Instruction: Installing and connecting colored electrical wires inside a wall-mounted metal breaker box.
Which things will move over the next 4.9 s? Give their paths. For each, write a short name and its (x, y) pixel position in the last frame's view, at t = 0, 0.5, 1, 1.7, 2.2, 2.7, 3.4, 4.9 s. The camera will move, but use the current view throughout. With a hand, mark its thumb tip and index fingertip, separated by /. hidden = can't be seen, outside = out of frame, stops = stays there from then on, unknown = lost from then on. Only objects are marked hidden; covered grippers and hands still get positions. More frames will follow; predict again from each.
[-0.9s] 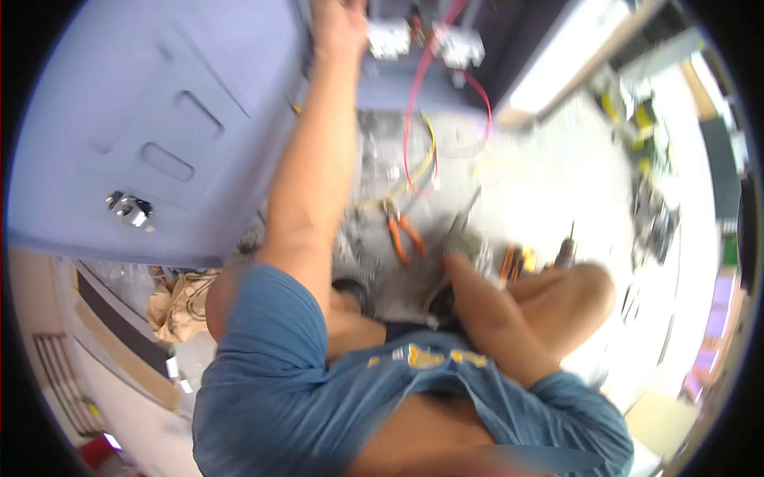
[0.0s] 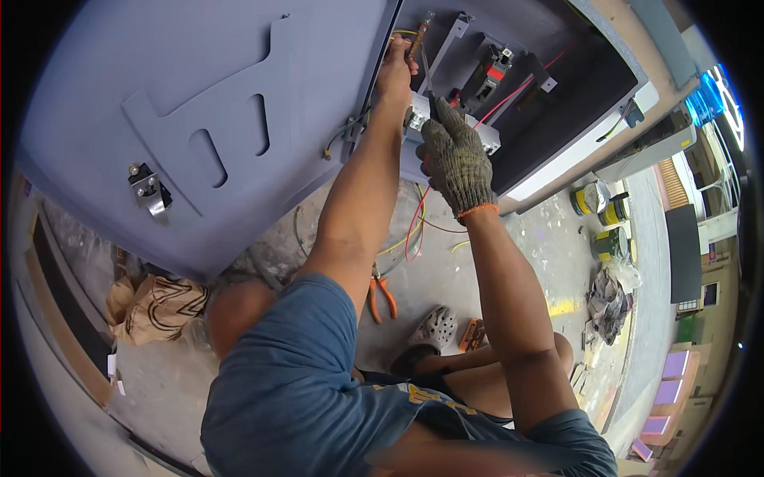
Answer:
red-handled screwdriver: (431, 98) (425, 99) (408, 115) (406, 114) (392, 115) (404, 116) (374, 116) (397, 111)
left hand: (397, 38)/(399, 38) (395, 34)/(397, 33) (397, 31)/(398, 33) (406, 34)/(406, 37) (401, 33)/(405, 38) (418, 34)/(420, 42) (402, 31)/(405, 39) (407, 44)/(408, 50)
right hand: (430, 131)/(433, 113) (422, 127)/(422, 114) (418, 93)/(398, 100) (415, 90)/(397, 100) (400, 96)/(390, 101) (393, 120)/(395, 111) (388, 95)/(370, 102) (402, 91)/(386, 99)

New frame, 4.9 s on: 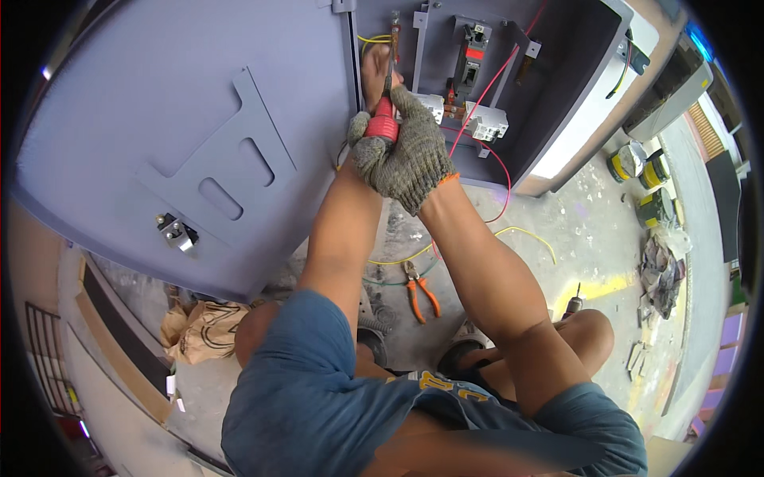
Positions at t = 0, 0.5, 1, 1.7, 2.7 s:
red-handled screwdriver: (383, 117) (369, 104) hidden hidden hidden
left hand: (387, 46)/(392, 51) (356, 71)/(381, 85) (392, 74)/(403, 98) (394, 60)/(408, 74) (397, 59)/(405, 77)
right hand: (382, 96)/(370, 108) (378, 87)/(367, 87) (368, 125)/(361, 92) (363, 97)/(383, 78) (368, 116)/(371, 98)

